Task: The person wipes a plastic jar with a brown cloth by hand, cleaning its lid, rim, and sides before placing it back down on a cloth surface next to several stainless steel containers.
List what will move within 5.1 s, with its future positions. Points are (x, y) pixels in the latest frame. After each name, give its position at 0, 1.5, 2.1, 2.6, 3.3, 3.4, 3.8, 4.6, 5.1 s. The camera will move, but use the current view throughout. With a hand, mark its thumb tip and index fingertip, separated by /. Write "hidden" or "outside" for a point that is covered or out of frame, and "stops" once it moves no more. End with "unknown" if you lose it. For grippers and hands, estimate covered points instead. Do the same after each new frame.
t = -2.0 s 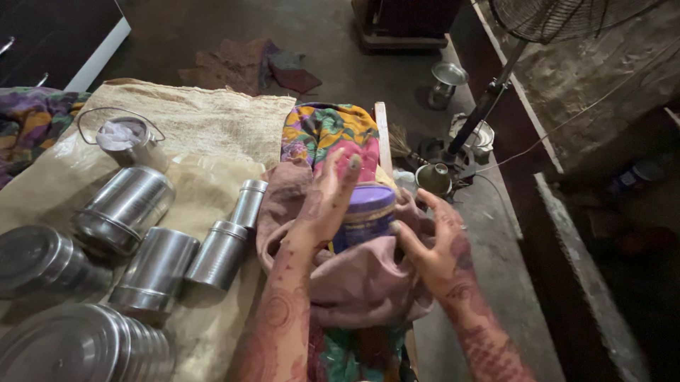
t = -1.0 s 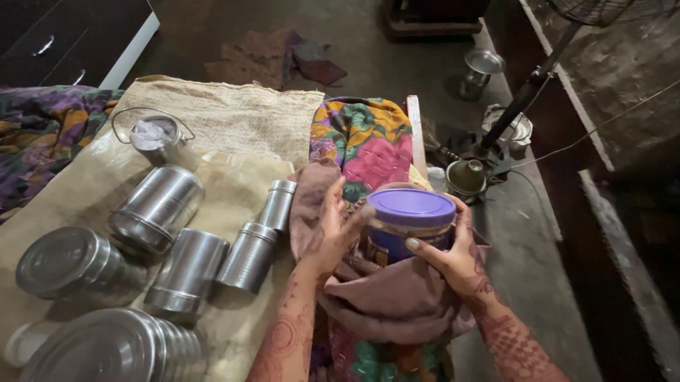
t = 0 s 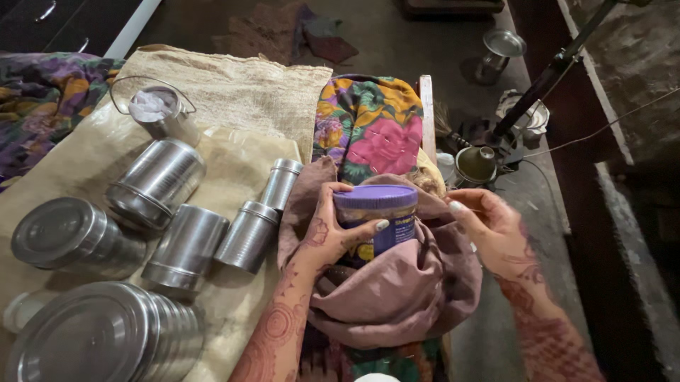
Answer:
plastic jar with purple lid: (377, 221) (378, 221) (378, 224) (383, 222) (390, 218) (391, 218) (397, 220) (378, 224) (377, 224)
brown wiping cloth: (385, 281) (390, 277) (389, 283) (392, 287) (379, 288) (380, 288) (384, 288) (406, 277) (391, 286)
left hand: (381, 229)/(350, 190) (382, 233)/(352, 191) (383, 236)/(351, 191) (390, 234)/(355, 187) (408, 228)/(362, 185) (410, 226)/(363, 183) (415, 229)/(369, 186) (385, 236)/(348, 190) (385, 232)/(349, 191)
right hand: (456, 206)/(451, 196) (469, 232)/(476, 220) (447, 217)/(447, 209) (462, 200)/(455, 202) (425, 224)/(422, 207) (427, 223)/(423, 205) (439, 222)/(428, 208) (494, 207)/(482, 205) (388, 279)/(379, 263)

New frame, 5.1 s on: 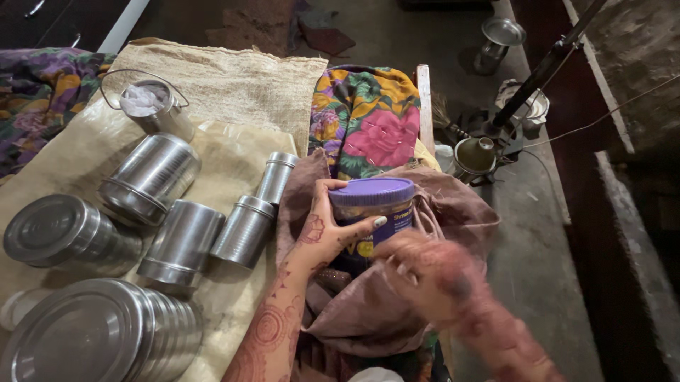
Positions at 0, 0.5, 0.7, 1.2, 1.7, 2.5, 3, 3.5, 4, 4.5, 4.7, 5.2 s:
plastic jar with purple lid: (373, 215) (373, 222) (374, 220) (373, 219) (322, 171) (365, 213) (363, 211) (282, 168) (364, 187) (358, 214) stops
brown wiping cloth: (388, 278) (411, 264) (415, 258) (414, 255) (388, 264) (438, 250) (424, 255) (404, 267) (423, 257) (431, 238) (448, 231) (442, 232)
left hand: (381, 223)/(344, 182) (379, 222)/(343, 182) (382, 222)/(346, 182) (384, 213)/(337, 184) (329, 170)/(267, 147) (391, 221)/(337, 175) (386, 220)/(333, 174) (292, 171)/(222, 151) (387, 202)/(315, 145) (378, 220)/(325, 177) (382, 222)/(328, 176) (384, 225)/(328, 177)
right hand: (384, 271)/(375, 255) (356, 323)/(351, 296) (381, 322)/(374, 295) (379, 299)/(383, 280) (393, 304)/(390, 264) (565, 181)/(536, 164) (525, 184)/(515, 191) (410, 299)/(408, 223) (445, 194)/(479, 179) (511, 180)/(562, 145) (561, 170)/(574, 155) (556, 167)/(576, 164)

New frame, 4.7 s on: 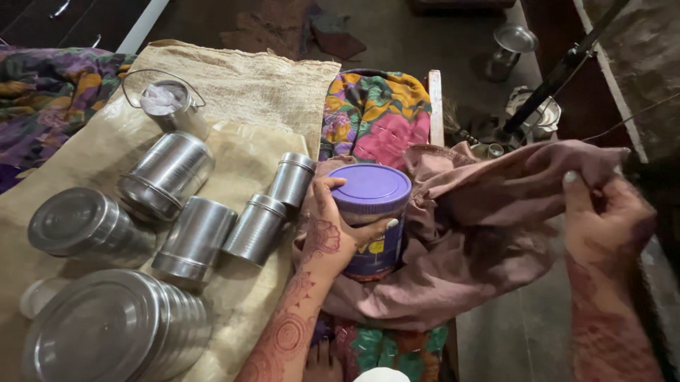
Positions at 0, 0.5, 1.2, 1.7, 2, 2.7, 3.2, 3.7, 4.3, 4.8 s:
brown wiping cloth: (457, 236) (451, 236) (427, 252) (427, 249) (426, 247) (427, 249) (427, 248) (422, 250) stops
left hand: (392, 224)/(339, 178) (394, 227)/(339, 179) (390, 225)/(340, 179) (391, 223)/(339, 180) (390, 214)/(335, 179) (390, 208)/(333, 180) (389, 211)/(336, 180) (399, 228)/(339, 186) (394, 231)/(341, 188) (388, 229)/(338, 189)
right hand: (572, 177)/(586, 162) (567, 174)/(587, 171) (421, 214)/(429, 196) (407, 228)/(408, 211) (396, 235)/(399, 211) (395, 240)/(403, 209) (413, 248)/(402, 211) (438, 219)/(434, 212) (422, 229)/(416, 217) (410, 241)/(405, 219)

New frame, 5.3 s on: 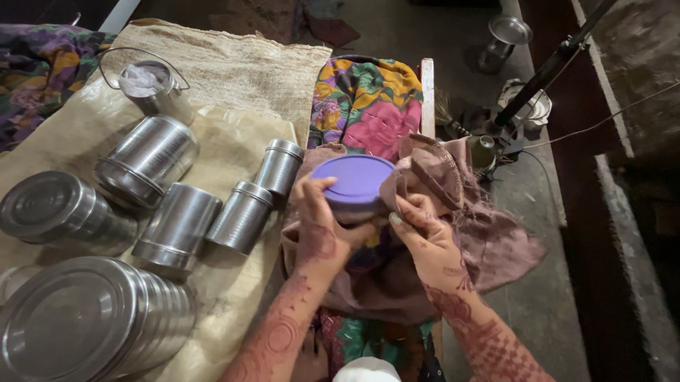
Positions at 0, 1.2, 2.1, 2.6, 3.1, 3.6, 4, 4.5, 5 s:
left hand: (379, 225)/(331, 180) (383, 220)/(330, 176) (375, 207)/(322, 170) (374, 208)/(323, 173) (370, 213)/(324, 173) (380, 223)/(335, 176) stops
right hand: (394, 222)/(390, 201) (405, 227)/(401, 210) (378, 242)/(384, 199) (377, 242)/(384, 198) (380, 242)/(384, 196) (394, 220)/(395, 180) (463, 186)/(462, 178) (411, 211)/(413, 190) (411, 209)/(410, 182)

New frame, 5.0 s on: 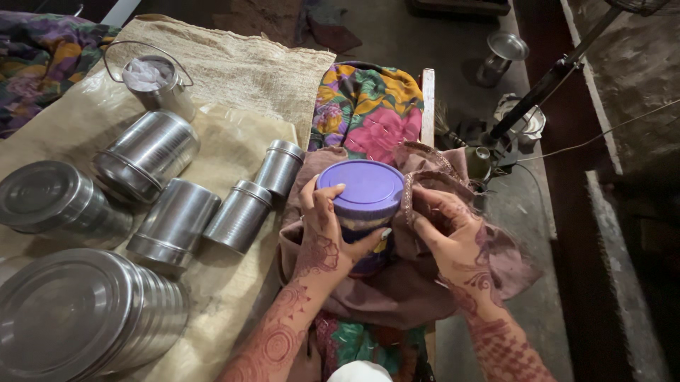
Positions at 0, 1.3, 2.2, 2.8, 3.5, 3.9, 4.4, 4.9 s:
right hand: (416, 216)/(416, 189) (406, 215)/(396, 199) (401, 219)/(395, 199) (401, 217)/(390, 201) (414, 210)/(401, 196) (407, 222)/(394, 203) (405, 222)/(395, 203) (401, 211)/(396, 199)

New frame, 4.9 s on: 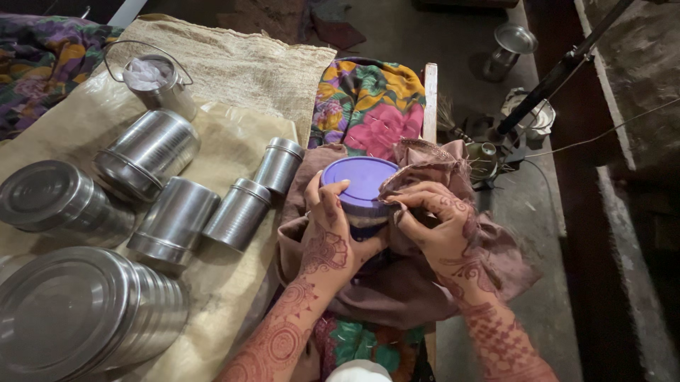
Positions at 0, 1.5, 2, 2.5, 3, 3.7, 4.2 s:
right hand: (399, 211)/(395, 199) (398, 207)/(394, 192) (418, 209)/(404, 198) (400, 221)/(394, 202) (396, 219)/(395, 203) (414, 204)/(410, 200) (393, 219)/(387, 202)

